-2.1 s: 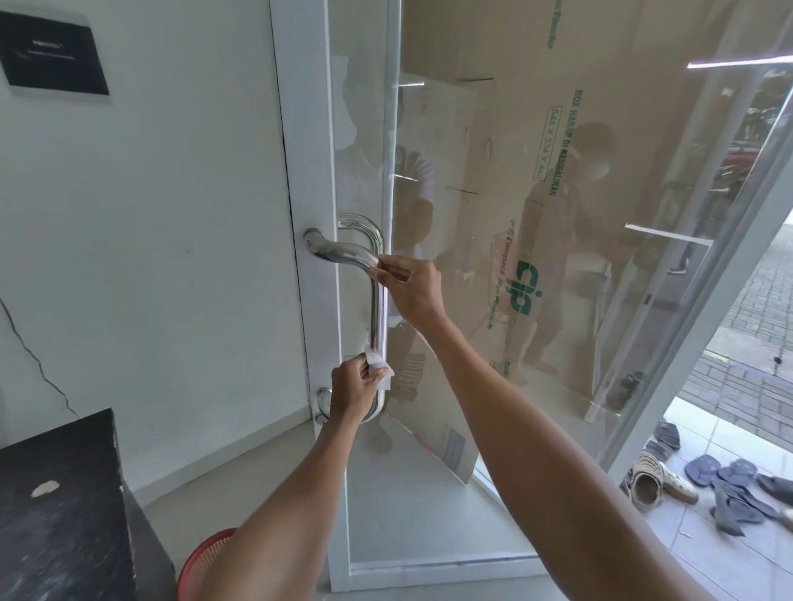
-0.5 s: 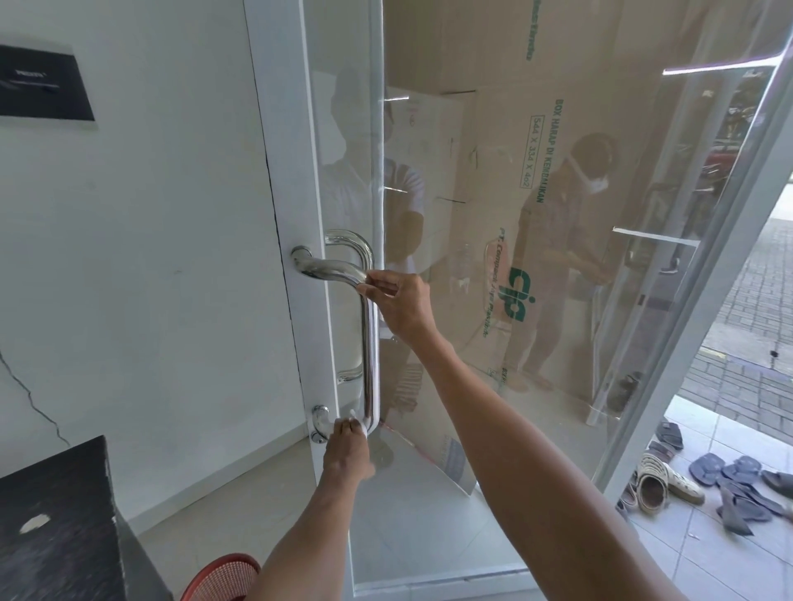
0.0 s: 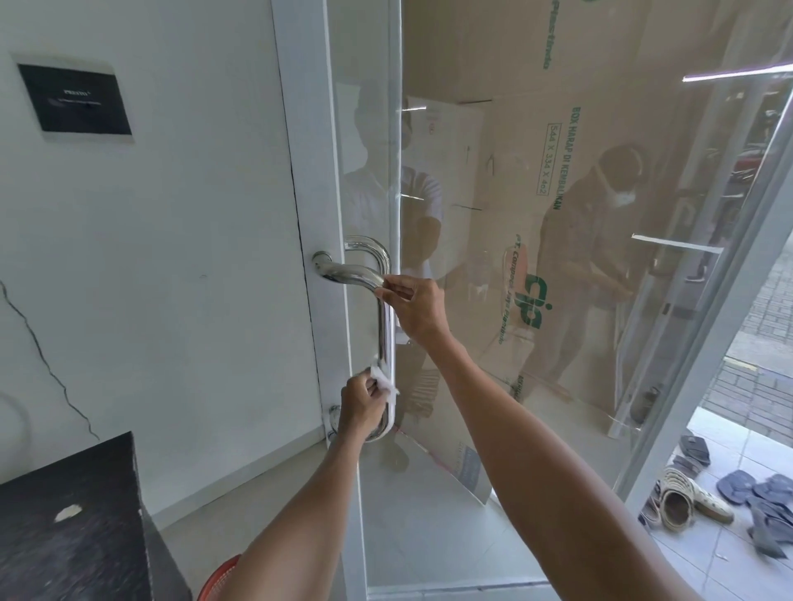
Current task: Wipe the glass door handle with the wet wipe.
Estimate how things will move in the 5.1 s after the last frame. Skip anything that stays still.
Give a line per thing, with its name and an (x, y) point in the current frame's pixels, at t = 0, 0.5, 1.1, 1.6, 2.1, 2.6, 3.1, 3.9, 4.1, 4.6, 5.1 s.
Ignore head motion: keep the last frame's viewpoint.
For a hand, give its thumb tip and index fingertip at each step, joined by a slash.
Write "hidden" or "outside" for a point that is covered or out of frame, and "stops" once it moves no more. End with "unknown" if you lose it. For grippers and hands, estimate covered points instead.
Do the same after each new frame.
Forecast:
white wet wipe: (384, 382) (389, 405) (390, 342) (391, 336) (376, 303) (370, 287) (293, 273) (369, 278) (370, 284) (386, 303) (379, 309)
white-framed glass door with chrome handle: (508, 304) (510, 303) (510, 306) (515, 306) (520, 306) (523, 310) (521, 309) (516, 310) (508, 309) (485, 309) (455, 312)
left hand: (382, 391)/(387, 385) (398, 412)/(386, 402) (398, 342)/(386, 339) (394, 339)/(390, 331) (395, 306)/(393, 303) (368, 275)/(368, 288) (292, 269)/(292, 282) (315, 244)/(300, 234) (318, 247)/(287, 227) (322, 244)/(310, 237) (310, 239)/(290, 236)
right hand: (377, 293)/(386, 281) (379, 293)/(385, 282) (375, 294)/(384, 282) (379, 295)/(387, 283) (378, 295)/(387, 285) (390, 277)/(390, 307) (384, 281)/(387, 286) (367, 285)/(374, 276) (375, 295)/(382, 291) (378, 309)/(390, 312) (365, 310)/(390, 315)

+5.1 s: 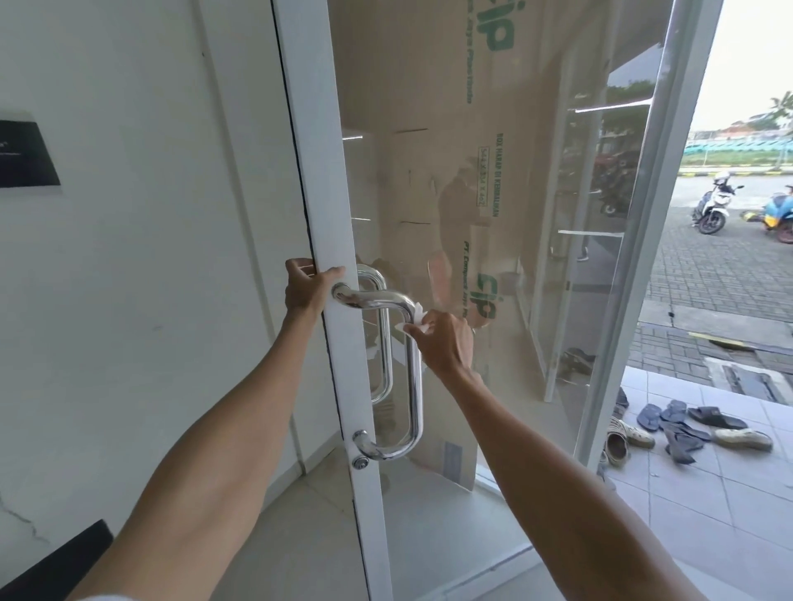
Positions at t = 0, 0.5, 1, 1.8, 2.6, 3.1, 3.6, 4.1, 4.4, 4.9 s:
white wet wipe: (411, 320) (427, 335) (454, 368) (483, 453) (469, 491) (458, 501) (441, 506) (424, 510) (413, 513) (410, 508)
white-framed glass door with chrome handle: (478, 310) (477, 322) (489, 337) (493, 355) (476, 352) (471, 352) stops
left hand: (341, 268)/(315, 268) (340, 269)/(313, 264) (355, 266)/(333, 269) (375, 276)/(356, 316) (372, 276)/(352, 312) stops
right hand: (402, 322)/(419, 323) (414, 337)/(432, 348) (437, 369)/(461, 386) (460, 450)/(482, 460) (456, 484)/(473, 506) (449, 492)/(463, 520) (432, 508)/(449, 537) (428, 507)/(454, 520) (409, 523)/(422, 519) (403, 559)/(402, 536)

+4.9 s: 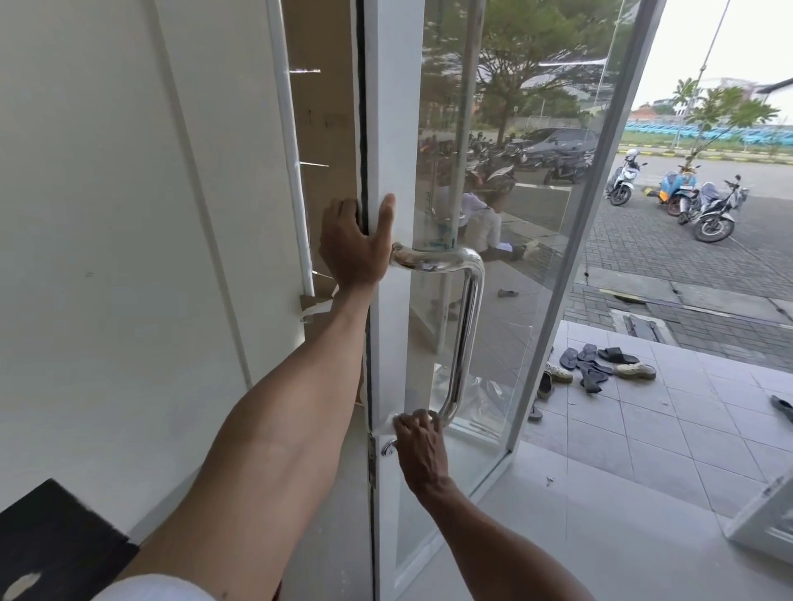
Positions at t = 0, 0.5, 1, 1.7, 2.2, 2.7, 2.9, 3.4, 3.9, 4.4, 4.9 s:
white wet wipe: (403, 421) (407, 420) (412, 420) hidden hidden (387, 437) (411, 415) (404, 416) (432, 408) (455, 372) (456, 263)
left hand: (386, 195)/(365, 226) (382, 192)/(361, 226) (384, 194)/(362, 228) (383, 193)/(362, 227) (378, 193)/(359, 227) (372, 192)/(355, 223) (370, 190)/(352, 224) (370, 192)/(353, 223) (374, 192)/(355, 224) (368, 191)/(351, 221) (353, 188)/(343, 217)
right hand: (399, 463)/(397, 444) (441, 482)/(444, 426) (402, 477)/(430, 437) (432, 495)/(435, 416) (382, 415)/(411, 425) (434, 434)/(387, 430) (449, 418)/(405, 420) (444, 413)/(400, 425) (465, 393)/(423, 403) (464, 362)/(435, 372) (437, 273)/(454, 257)

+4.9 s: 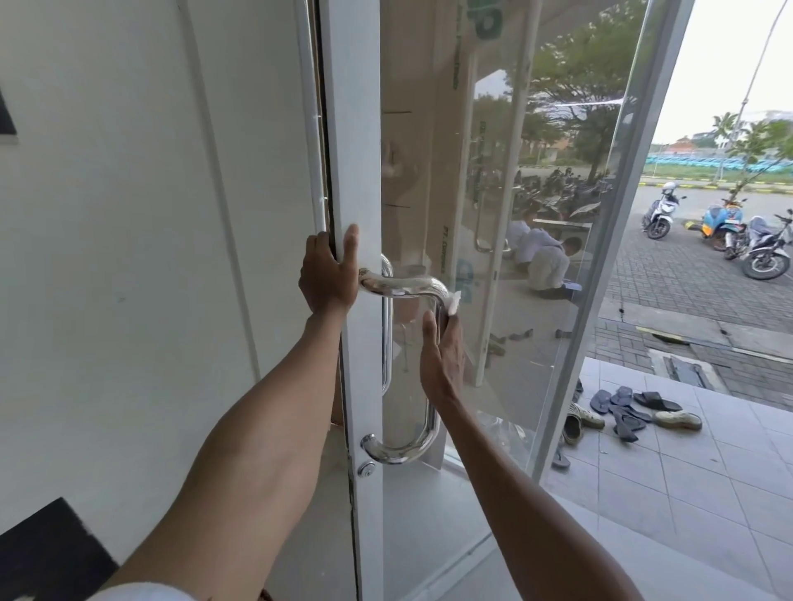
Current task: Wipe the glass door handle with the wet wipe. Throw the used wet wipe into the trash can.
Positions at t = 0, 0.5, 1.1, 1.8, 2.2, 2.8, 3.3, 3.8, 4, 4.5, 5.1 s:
white wet wipe: (452, 304) (370, 272) (356, 263) (380, 265) (399, 293) (327, 314) (194, 281) (183, 391) (206, 440) (223, 581) outside
white-framed glass door with chrome handle: (476, 301) (476, 292) (475, 277) (480, 269) (478, 269) (363, 544) stops
left hand: (349, 229)/(340, 256) (341, 223)/(332, 242) (333, 216)/(327, 233) (328, 209)/(315, 235) (327, 208)/(315, 233) (277, 290)/(282, 289) (188, 294)/(184, 288) (177, 398)/(183, 393) (210, 449)/(217, 450) (223, 585)/(219, 584) outside
right hand: (430, 314)/(453, 297) (378, 281)/(379, 261) (366, 269)/(359, 271) (391, 280)/(383, 280) (394, 309)/(393, 307) (323, 317)/(314, 318) (206, 289)/(188, 270) (194, 388)/(180, 388) (217, 440)/(204, 445) (232, 572)/(222, 575) outside

